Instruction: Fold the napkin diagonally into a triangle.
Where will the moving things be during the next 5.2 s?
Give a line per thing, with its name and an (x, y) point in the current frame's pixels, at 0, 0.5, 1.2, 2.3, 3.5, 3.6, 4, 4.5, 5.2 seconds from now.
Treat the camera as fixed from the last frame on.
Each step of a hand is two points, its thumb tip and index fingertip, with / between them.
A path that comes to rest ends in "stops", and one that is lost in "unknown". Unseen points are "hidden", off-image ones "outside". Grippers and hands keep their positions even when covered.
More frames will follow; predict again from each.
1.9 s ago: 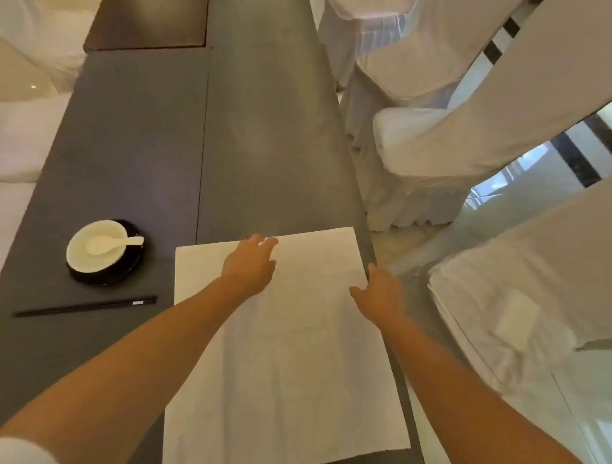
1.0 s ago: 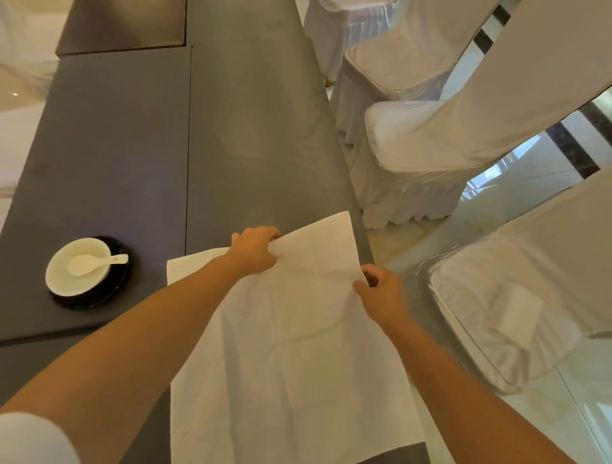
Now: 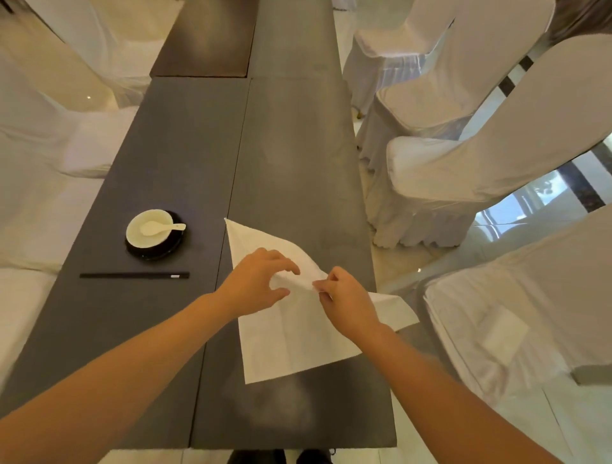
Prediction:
white cloth napkin: (298, 311) (298, 312) (299, 311) (299, 329) (296, 344) (296, 345) (294, 347) (288, 347) (272, 343)
left hand: (290, 289)/(297, 273) (269, 289)/(273, 288) (250, 353)/(261, 344) (245, 385)/(245, 386) (245, 417)/(245, 412) (246, 419)/(247, 412) (237, 417)/(241, 407) (235, 412)/(235, 408) (213, 408)/(207, 396)
right hand: (317, 286)/(314, 280) (350, 292)/(345, 289) (417, 335)/(413, 331) (433, 377)/(426, 381) (433, 387)/(431, 389) (433, 388)/(430, 390) (429, 406)/(424, 407) (410, 404)/(415, 409) (390, 415)/(390, 413)

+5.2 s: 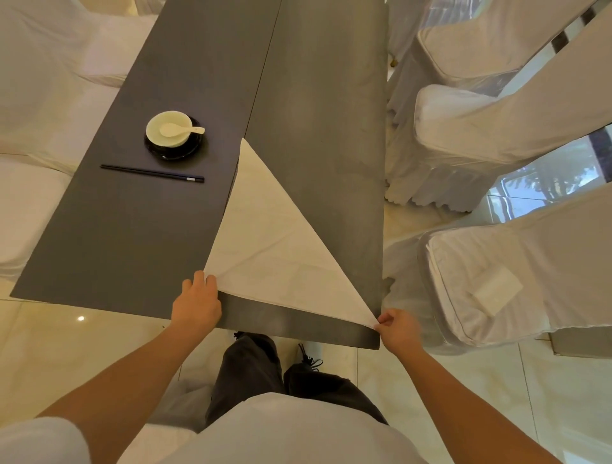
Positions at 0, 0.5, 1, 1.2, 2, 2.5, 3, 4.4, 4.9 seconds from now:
white cloth napkin: (277, 251) (276, 251) (269, 247) (270, 241) (268, 242) (268, 235) (253, 238) (274, 244) (275, 244)
left hand: (218, 294)/(214, 283) (220, 298)/(212, 287) (254, 291)/(235, 265) (248, 293)/(233, 268) (233, 289)/(225, 283) (230, 261)/(228, 259) (257, 192)/(260, 181) (252, 187)/(261, 153) (256, 237)/(264, 210)
right hand: (377, 322)/(377, 322) (379, 322)/(379, 320) (324, 282)/(332, 255) (261, 294)/(259, 265) (242, 196)/(240, 174) (241, 169)/(246, 148) (262, 206)/(276, 186) (341, 313)/(372, 315) (362, 327)/(369, 327)

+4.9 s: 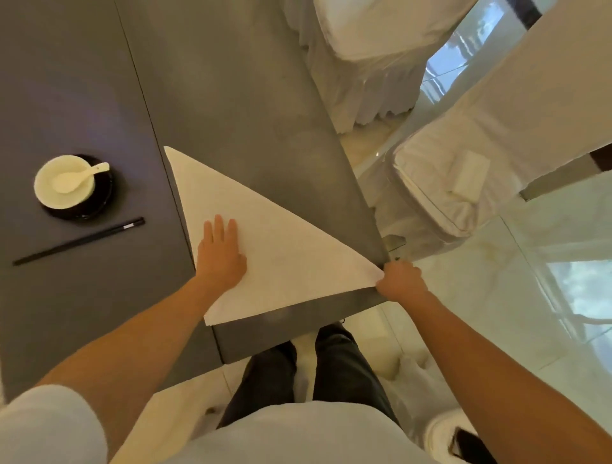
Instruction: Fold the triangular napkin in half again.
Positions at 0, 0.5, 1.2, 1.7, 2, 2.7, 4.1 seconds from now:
white cloth napkin: (260, 249) (252, 248) (217, 231) (210, 217) (211, 225) (219, 226) (217, 228)
left hand: (237, 251)/(228, 220) (295, 292)/(281, 262) (243, 333)/(222, 306) (212, 312)/(209, 309) (215, 313)/(215, 311) (213, 315)/(210, 312) (238, 340)/(218, 311)
right hand: (382, 283)/(387, 278) (358, 264)/(353, 260) (204, 160)/(224, 172) (157, 131)/(162, 135) (161, 145)/(168, 153) (169, 155)/(175, 154) (297, 222)/(266, 208)

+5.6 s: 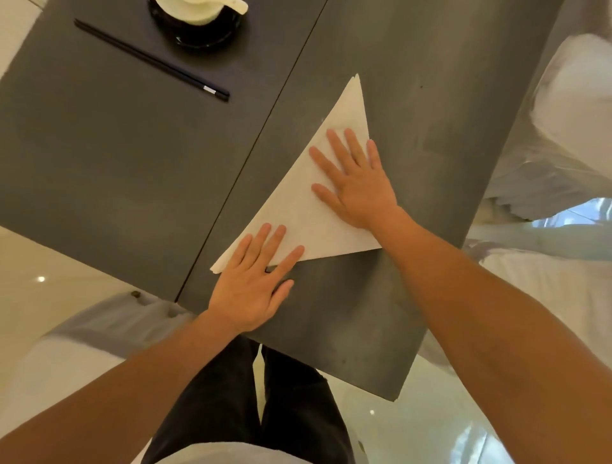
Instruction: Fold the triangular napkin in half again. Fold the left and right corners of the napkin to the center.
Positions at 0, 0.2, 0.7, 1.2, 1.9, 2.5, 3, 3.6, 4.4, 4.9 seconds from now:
white cloth napkin: (311, 206) (314, 205) (317, 202) (321, 200) (320, 207) (320, 235) (302, 266) (295, 248) (303, 236) (301, 231)
left hand: (289, 279)/(295, 245) (289, 280)/(298, 247) (291, 280)/(299, 245) (254, 283)/(261, 252) (231, 280)/(236, 252) (268, 291)/(273, 283) (287, 234)/(287, 242) (292, 191)/(286, 206) (301, 191)/(304, 196) (299, 173)/(294, 190)
right hand: (318, 184)/(317, 147) (322, 162)/(328, 124) (317, 128)/(348, 91) (324, 283)/(337, 244) (308, 322)/(312, 275) (275, 306)/(273, 291) (300, 330)/(307, 322) (337, 320)/(338, 308) (354, 307)/(352, 303) (356, 300)/(353, 305)

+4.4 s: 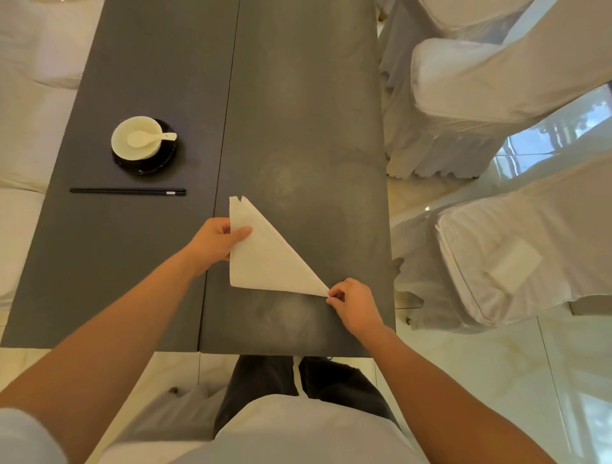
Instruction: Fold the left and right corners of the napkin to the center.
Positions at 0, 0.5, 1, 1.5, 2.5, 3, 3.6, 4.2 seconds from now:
left hand: (250, 228)/(255, 230) (249, 218)/(251, 231) (250, 212)/(243, 228) (245, 216)/(244, 231) (271, 263)/(254, 238) (321, 317)/(320, 283) (288, 313)/(289, 277) (270, 281)/(270, 259)

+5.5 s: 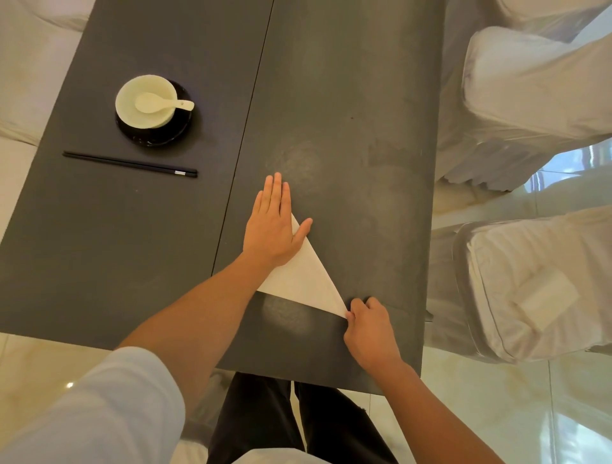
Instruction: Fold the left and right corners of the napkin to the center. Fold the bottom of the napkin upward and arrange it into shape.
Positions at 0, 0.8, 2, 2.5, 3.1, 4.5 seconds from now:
white cloth napkin: (295, 268) (284, 264) (284, 274) (277, 256) (280, 248) (288, 255)
left hand: (307, 218)/(282, 185) (248, 305)/(246, 283) (250, 307)/(248, 278) (251, 292)/(248, 285) (244, 278)/(245, 281) (242, 275)/(244, 284)
right hand: (351, 307)/(348, 308) (346, 315)/(352, 310) (319, 333)/(323, 331) (298, 228)/(293, 233) (293, 211)/(293, 230) (313, 272)/(313, 276)

